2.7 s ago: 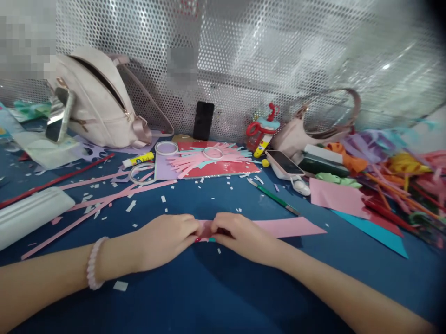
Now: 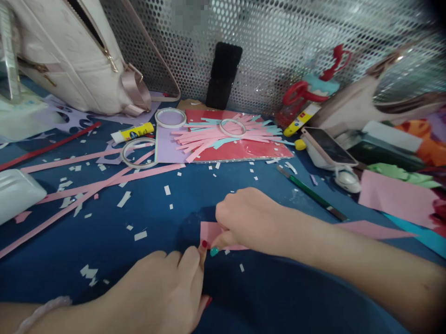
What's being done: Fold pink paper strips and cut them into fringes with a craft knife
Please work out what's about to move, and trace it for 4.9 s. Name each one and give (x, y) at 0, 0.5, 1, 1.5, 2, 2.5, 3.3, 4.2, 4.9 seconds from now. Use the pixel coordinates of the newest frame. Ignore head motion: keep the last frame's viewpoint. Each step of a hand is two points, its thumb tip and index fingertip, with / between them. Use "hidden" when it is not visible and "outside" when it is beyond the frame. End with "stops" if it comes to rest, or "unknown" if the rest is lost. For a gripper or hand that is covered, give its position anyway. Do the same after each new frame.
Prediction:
wide pink paper strip: (237, 245) (274, 247) (250, 239) (241, 238) (237, 237) (233, 237) (260, 242) (243, 245) (279, 247)
left hand: (197, 281)/(200, 262) (197, 282)/(199, 259) (204, 250)/(209, 247) (196, 238)/(206, 247) (217, 241)/(192, 246) (190, 240)/(219, 250) (187, 252)/(222, 255) (201, 248)/(218, 259) (200, 251)/(215, 260)
right hand: (216, 245)/(242, 239) (251, 245)/(272, 240) (261, 238)/(266, 249) (255, 239)/(257, 250) (259, 240)/(255, 252) (237, 245)/(252, 247) (269, 247)/(278, 244) (255, 253)/(261, 257) (293, 249)/(312, 247)

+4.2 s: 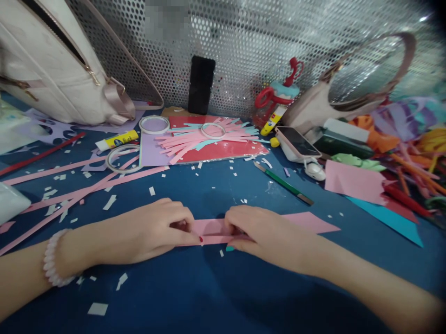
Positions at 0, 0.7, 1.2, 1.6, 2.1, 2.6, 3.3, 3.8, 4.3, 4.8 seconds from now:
wide pink paper strip: (220, 231) (251, 230) (256, 230) (252, 232) (224, 241) (195, 235) (188, 220) (189, 219) (189, 216) (188, 214)
green craft knife: (282, 183) (282, 183) (282, 183) (282, 183) (282, 183) (280, 181) (278, 178) (278, 190) (277, 286) (264, 316)
left hand: (181, 236)/(198, 245) (181, 240)/(196, 247) (180, 240)/(197, 249) (177, 237)/(200, 248) (183, 255)/(214, 269) (183, 279)/(213, 259) (194, 298)/(225, 256) (198, 286)/(215, 234) unknown
right hand: (231, 238)/(236, 240) (267, 232)/(280, 228) (312, 232)/(332, 226) (315, 225)/(306, 219) (267, 166)/(253, 172) (221, 160)/(206, 150) (298, 199)/(291, 185) (295, 198)/(287, 196) (312, 309)/(294, 303) outside/(272, 319)

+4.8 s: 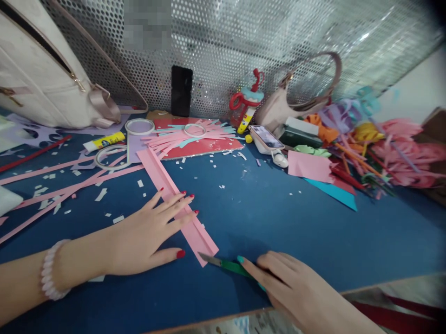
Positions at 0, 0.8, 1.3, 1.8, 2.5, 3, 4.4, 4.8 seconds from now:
wide pink paper strip: (173, 196) (174, 200) (170, 202) (171, 203) (168, 201) (167, 201) (173, 209) (175, 212)
green craft knife: (237, 268) (239, 265) (243, 264) (237, 262) (242, 258) (231, 248) (228, 267) (218, 256)
left hand: (182, 249)/(197, 215) (183, 273)/(209, 239) (183, 270)/(209, 238) (180, 281)/(213, 251) (180, 277)/(210, 256) (181, 272)/(204, 230) (172, 271)/(199, 244) (178, 255)/(194, 217)
right hand: (268, 283)/(240, 264) (276, 285)/(239, 265) (283, 287)/(244, 266) (268, 284)/(238, 264) (269, 276)/(243, 260) (257, 263)/(232, 249) (255, 285)/(231, 270) (243, 273)/(219, 259)

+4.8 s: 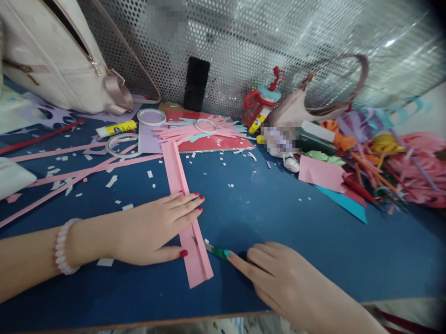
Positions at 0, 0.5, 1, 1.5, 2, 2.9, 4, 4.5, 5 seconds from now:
wide pink paper strip: (184, 206) (179, 206) (178, 206) (180, 208) (186, 239) stops
green craft knife: (226, 254) (222, 243) (220, 231) (217, 226) (223, 254) (216, 234) (211, 210) (208, 198) (209, 198)
left hand: (185, 249)/(203, 213) (185, 252)/(193, 199) (185, 251)/(192, 199) (182, 253)/(191, 199) (177, 266)/(203, 214) (185, 274)/(190, 198) (183, 274)/(189, 198) stops
right hand: (251, 274)/(226, 257) (250, 261)/(224, 246) (243, 244)/(221, 234) (238, 240)/(218, 228) (248, 273)/(223, 256) (245, 252)/(219, 236) (235, 224)/(214, 213) (229, 210)/(211, 200) (228, 210)/(211, 200)

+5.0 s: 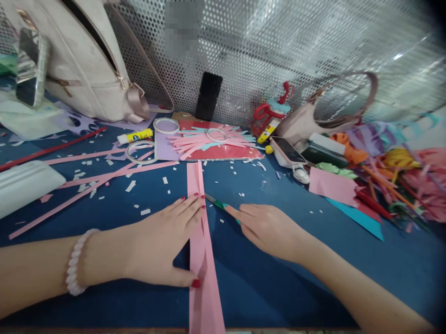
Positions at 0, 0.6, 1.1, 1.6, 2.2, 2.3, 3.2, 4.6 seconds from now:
wide pink paper strip: (201, 243) (202, 250) (202, 249) (203, 250) (206, 250) (210, 249) (212, 252) (213, 261)
green craft knife: (223, 206) (227, 217) (224, 206) (223, 198) (224, 198) (226, 197) (222, 193) (219, 184)
left hand: (197, 282)/(205, 208) (199, 234)/(210, 197) (194, 239)/(211, 201) (193, 238)/(212, 203) (193, 207)/(209, 183) (192, 206)/(209, 184) (193, 202)/(208, 184) (195, 202)/(211, 186)
right hand: (243, 219)/(224, 208) (249, 230)/(228, 218) (242, 220)/(225, 207) (239, 210)/(222, 198) (239, 209)/(222, 196) (239, 209)/(223, 196) (236, 205)/(222, 192) (229, 196)/(218, 183)

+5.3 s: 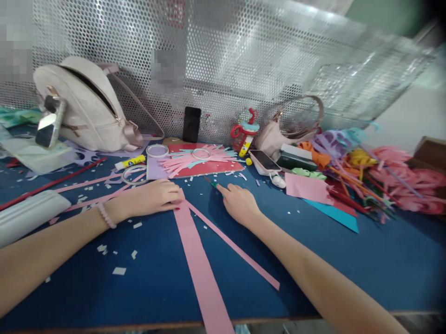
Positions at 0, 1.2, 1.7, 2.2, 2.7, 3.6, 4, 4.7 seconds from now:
wide pink paper strip: (197, 262) (199, 259) (199, 260) (194, 245) stops
thin pink paper strip: (232, 244) (202, 210) (200, 209) (197, 215) (200, 212) (202, 147) (187, 154) (192, 157)
thin white tape roll: (201, 154) (201, 154) (201, 154) (201, 154) (201, 154) (201, 154) (201, 153) (223, 142)
left hand: (182, 206)/(181, 205) (177, 199)/(180, 195) (181, 198)/(185, 188) (187, 204)/(192, 194) (172, 207)/(184, 208) (183, 157)/(181, 163) (171, 155)/(170, 155) (176, 162)/(174, 160)
right hand: (226, 195)/(218, 186) (209, 212)/(207, 215) (207, 212)/(204, 214) (203, 216)/(197, 217) (210, 215)/(206, 219) (227, 138)/(223, 140) (208, 158)/(204, 158) (225, 150)/(222, 148)

